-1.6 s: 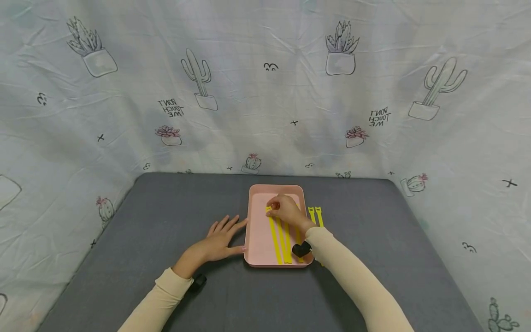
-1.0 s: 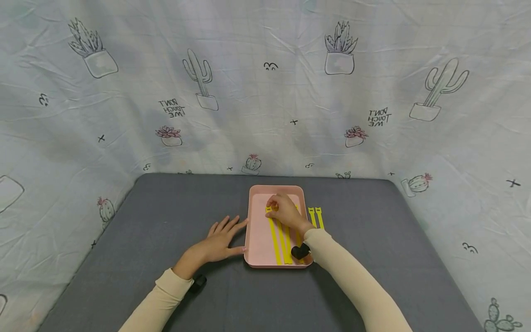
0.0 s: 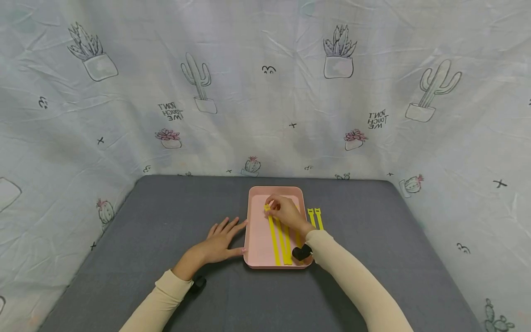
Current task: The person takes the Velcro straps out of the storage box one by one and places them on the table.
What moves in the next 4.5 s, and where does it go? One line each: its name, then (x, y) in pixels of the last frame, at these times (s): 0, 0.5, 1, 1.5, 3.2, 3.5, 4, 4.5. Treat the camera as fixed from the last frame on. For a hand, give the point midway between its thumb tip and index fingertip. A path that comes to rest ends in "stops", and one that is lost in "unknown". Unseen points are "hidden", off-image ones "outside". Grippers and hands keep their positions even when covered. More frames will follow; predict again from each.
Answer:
yellow Velcro strap: (274, 235) (273, 230) (274, 227) (274, 223) (320, 218) (329, 223) (344, 234) (341, 235)
right hand: (263, 209) (265, 200) (265, 197) (267, 193) (318, 187) (328, 191) (338, 203) (334, 206)

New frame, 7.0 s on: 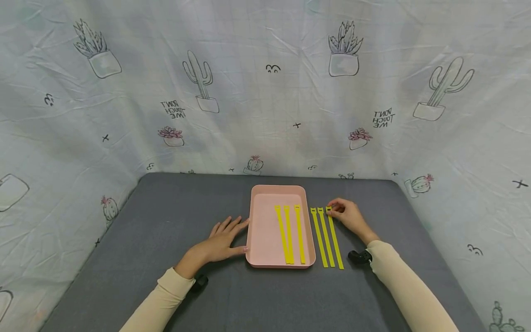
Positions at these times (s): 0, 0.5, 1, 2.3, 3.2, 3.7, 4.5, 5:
right hand: (326, 211) (326, 212) (325, 212) (293, 193) (276, 200) (273, 208) (272, 212) (272, 213)

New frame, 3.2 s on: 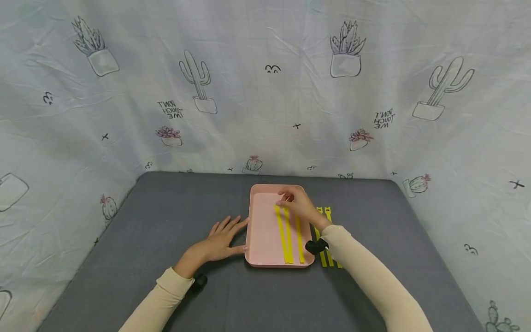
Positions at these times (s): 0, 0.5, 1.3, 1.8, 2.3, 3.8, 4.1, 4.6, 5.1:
yellow Velcro strap: (282, 234) (282, 234) (280, 238) (280, 238) (281, 237) (274, 235) (273, 233) (276, 223) (289, 224)
right hand: (275, 200) (272, 208) (271, 212) (271, 213) (271, 212) (265, 206) (264, 204) (272, 197) (291, 193)

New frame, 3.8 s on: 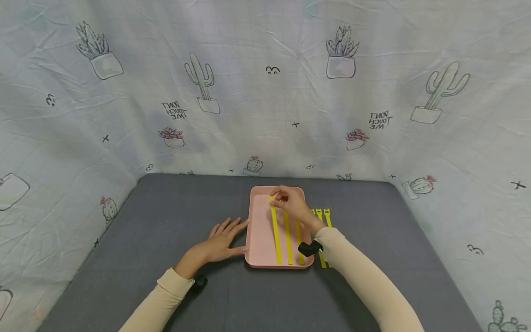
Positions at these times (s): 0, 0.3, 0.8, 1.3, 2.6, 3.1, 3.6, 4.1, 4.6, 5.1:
yellow Velcro strap: (276, 231) (276, 228) (279, 216) (293, 215) (339, 212) (353, 222) (352, 231) (348, 234) (346, 237) (345, 238)
right hand: (268, 201) (267, 198) (276, 189) (294, 182) (342, 180) (353, 189) (350, 200) (344, 202) (340, 207) (338, 210)

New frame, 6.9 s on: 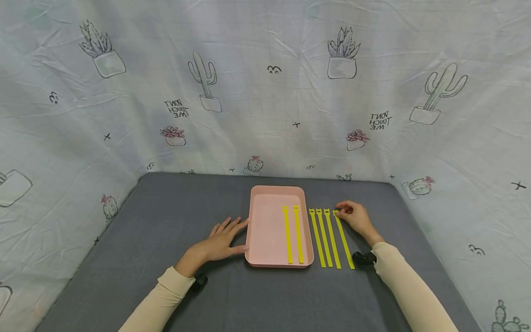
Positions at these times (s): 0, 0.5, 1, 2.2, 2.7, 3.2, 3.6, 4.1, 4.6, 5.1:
yellow Velcro strap: (288, 235) (288, 235) (288, 235) (288, 235) (284, 234) (275, 234) stops
right hand: (336, 212) (330, 197) (300, 203) (278, 214) (273, 216) (265, 216) (264, 215) (270, 207) stops

